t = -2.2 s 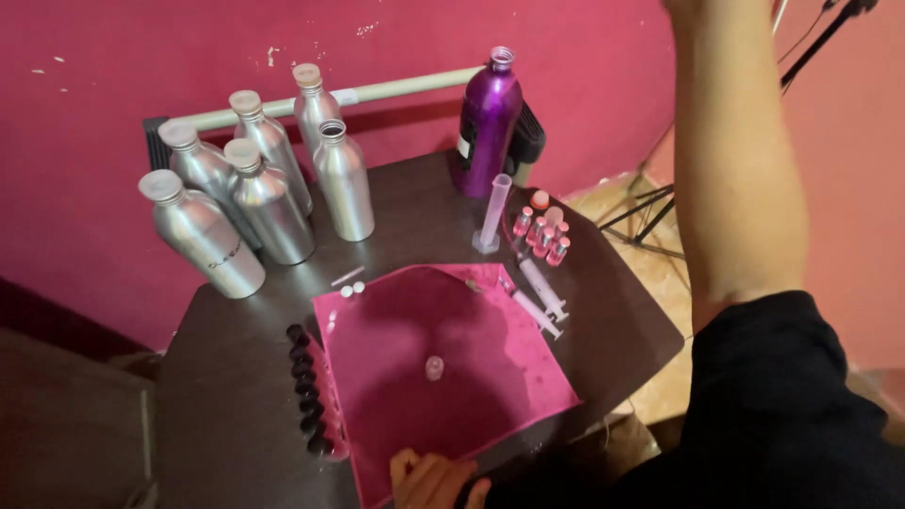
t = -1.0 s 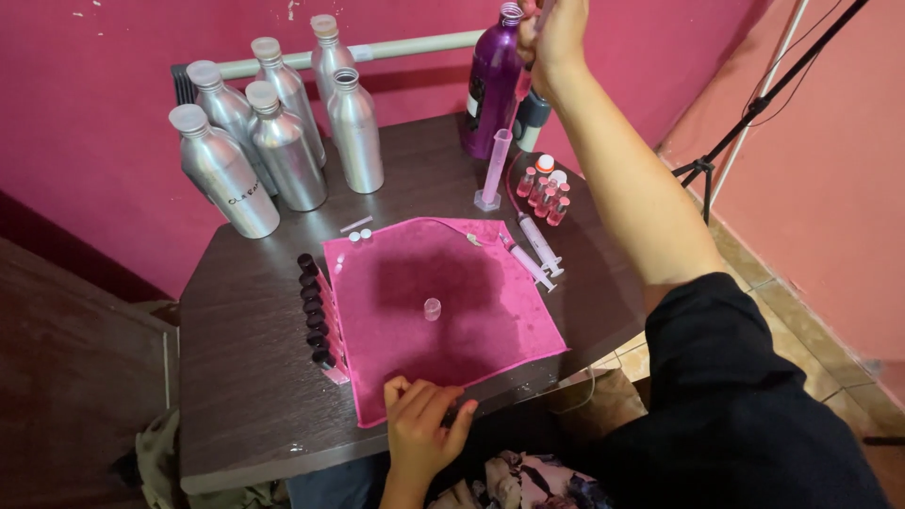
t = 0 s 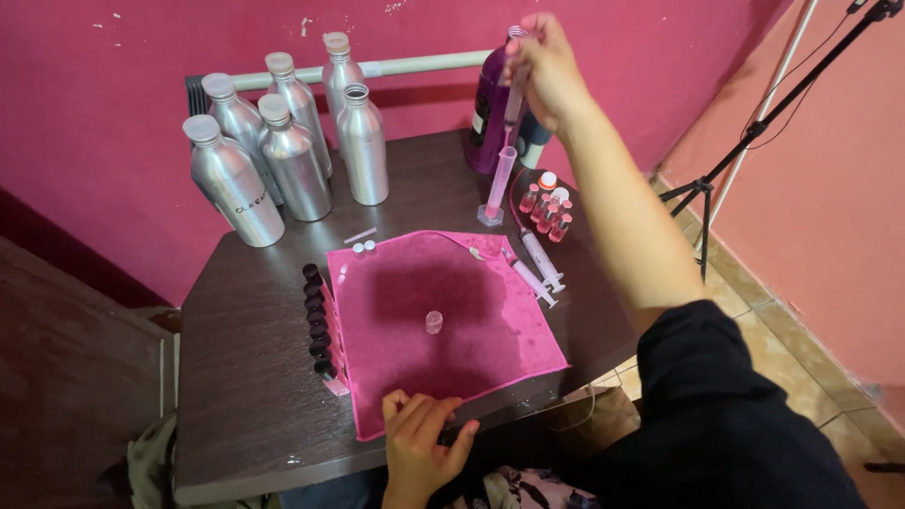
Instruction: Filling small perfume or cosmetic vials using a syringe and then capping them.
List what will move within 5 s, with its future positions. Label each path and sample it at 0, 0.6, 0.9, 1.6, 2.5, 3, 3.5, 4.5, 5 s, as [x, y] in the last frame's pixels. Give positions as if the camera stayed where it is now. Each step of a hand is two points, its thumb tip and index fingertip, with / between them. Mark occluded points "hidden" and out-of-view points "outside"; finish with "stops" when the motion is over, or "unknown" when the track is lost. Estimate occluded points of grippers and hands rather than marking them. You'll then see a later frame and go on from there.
clear syringe with long pink tip: [516, 91] [507, 127] [503, 129] [508, 125] [509, 124] [510, 128] [510, 119] [555, 88] [547, 96]
left hand: [476, 420]/[461, 405] [472, 419]/[458, 406] [473, 421]/[457, 409] [469, 423]/[454, 416] stops
right hand: [518, 52]/[520, 27] [516, 93]/[500, 86] [509, 91]/[501, 99] [516, 84]/[505, 97] [523, 76]/[508, 80] [516, 73]/[507, 78] [526, 67]/[503, 60] [589, 26]/[546, 50] [571, 27]/[555, 21]

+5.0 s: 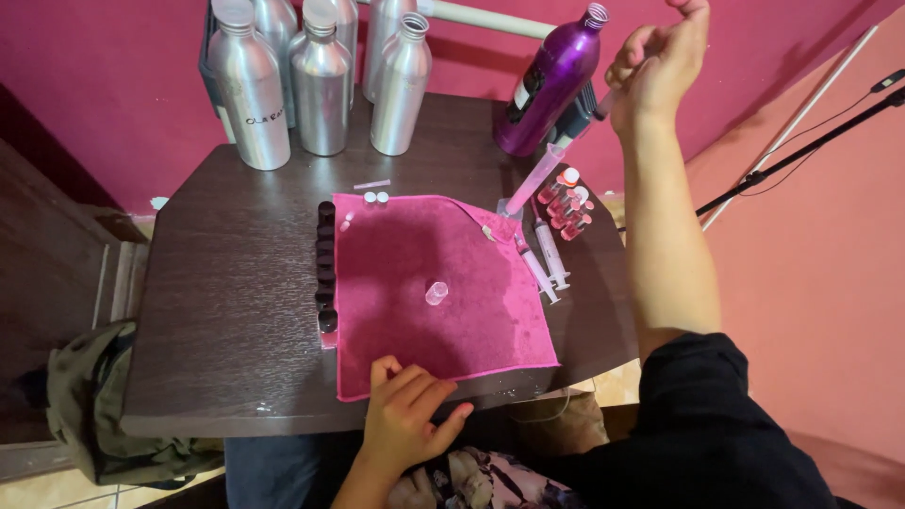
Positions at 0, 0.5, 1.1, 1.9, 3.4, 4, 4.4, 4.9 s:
clear syringe with long pink tip: [626, 85] [850, 271] [607, 266] [579, 299] hidden hidden hidden hidden
translucent graduated cylinder: [532, 181] [532, 181] [532, 181] [532, 184] [504, 221] stops
tiny clear cup: [436, 293] [436, 293] [436, 293] [436, 293] [446, 259] stops
left hand: [471, 401]/[454, 392] [468, 421]/[455, 405] [476, 413]/[459, 403] [454, 331]/[423, 284] [451, 260]/[454, 238] [448, 262]/[449, 239] stops
right hand: [677, 18]/[661, 6] outside [622, 277]/[615, 269] [514, 193]/[534, 161] [501, 237]/[481, 221] stops

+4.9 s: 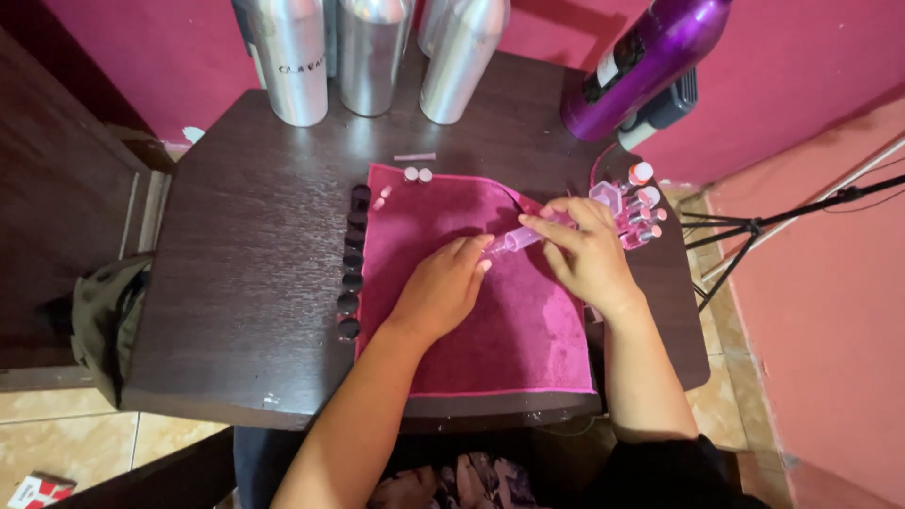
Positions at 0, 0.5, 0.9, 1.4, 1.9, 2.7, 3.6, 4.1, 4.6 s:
translucent graduated cylinder: [554, 223] [554, 223] [556, 224] [559, 223] [559, 222] [568, 230] [583, 169] [578, 160] [578, 160]
left hand: [483, 265]/[489, 238] [486, 265]/[491, 239] [489, 269]/[493, 242] [492, 270]/[496, 242] [494, 269]/[498, 239] [505, 270]/[505, 244] [511, 283]/[495, 284] [581, 502]/[530, 474] outside
right hand: [548, 243]/[529, 223] [549, 243]/[527, 224] [551, 243]/[530, 223] [553, 242]/[529, 222] [555, 242]/[530, 223] [558, 242]/[541, 228] [577, 174]/[601, 149] [678, 294]/[699, 270] [679, 368]/[672, 351]

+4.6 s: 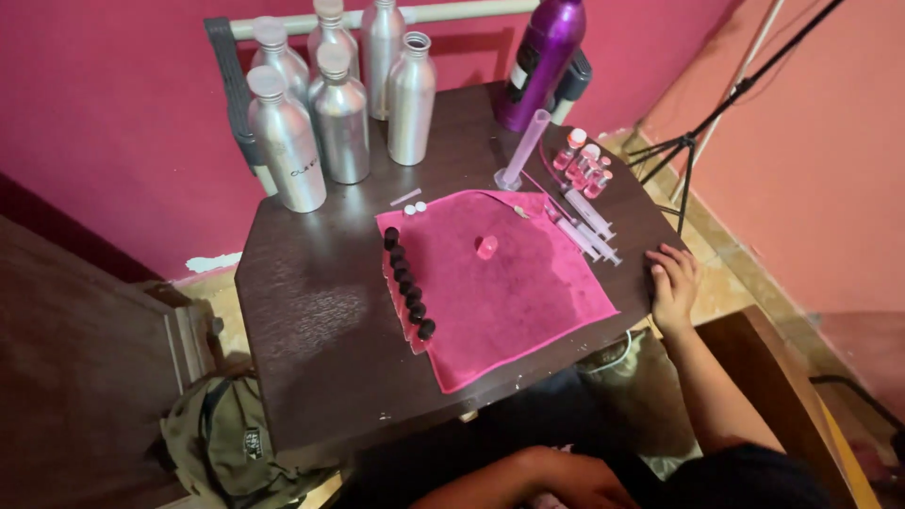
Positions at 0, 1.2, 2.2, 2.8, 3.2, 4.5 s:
clear syringe with short needle: [575, 236] [575, 236] [575, 236] [575, 236] [569, 224] [587, 146]
left hand: outside [533, 376]/[521, 394] [482, 378]/[482, 375] [511, 432]/[514, 432] [507, 406]/[511, 406] [493, 250]/[486, 233]
right hand: [660, 266]/[650, 257] [665, 277]/[650, 272] [539, 197]/[534, 192] [572, 234]/[587, 216] [570, 236]/[582, 230] [621, 126]/[604, 115]

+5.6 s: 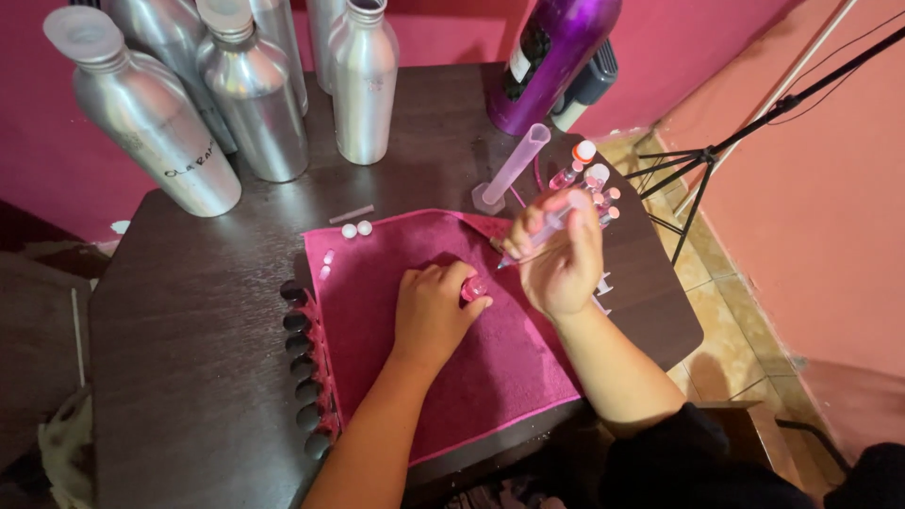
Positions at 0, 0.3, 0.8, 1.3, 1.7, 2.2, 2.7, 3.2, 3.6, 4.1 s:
tiny clear cup: [471, 290] [472, 287] [472, 288] [472, 286] [475, 288] [477, 290] [476, 288] [477, 289] [476, 291] [486, 306]
clear syringe with short needle: [544, 230] [490, 246] [503, 250] [491, 241] [507, 249] [514, 240] [509, 239] [523, 235] [495, 231] [499, 247]
left hand: [483, 302]/[471, 277] [482, 302]/[467, 283] [480, 302]/[468, 279] [484, 301]/[468, 280] [485, 300]/[469, 280] [486, 300]/[471, 282] [484, 298]/[468, 281] [487, 301]/[473, 282] [491, 308]/[470, 277] [520, 229]/[519, 208]
right hand: [580, 211]/[552, 203] [507, 223]/[483, 218] [518, 228]/[492, 229] [513, 219]/[490, 215] [531, 224]/[501, 219] [538, 217]/[508, 202] [534, 215]/[507, 194] [554, 214]/[525, 186] [496, 238]/[482, 194] [470, 262]/[462, 218]

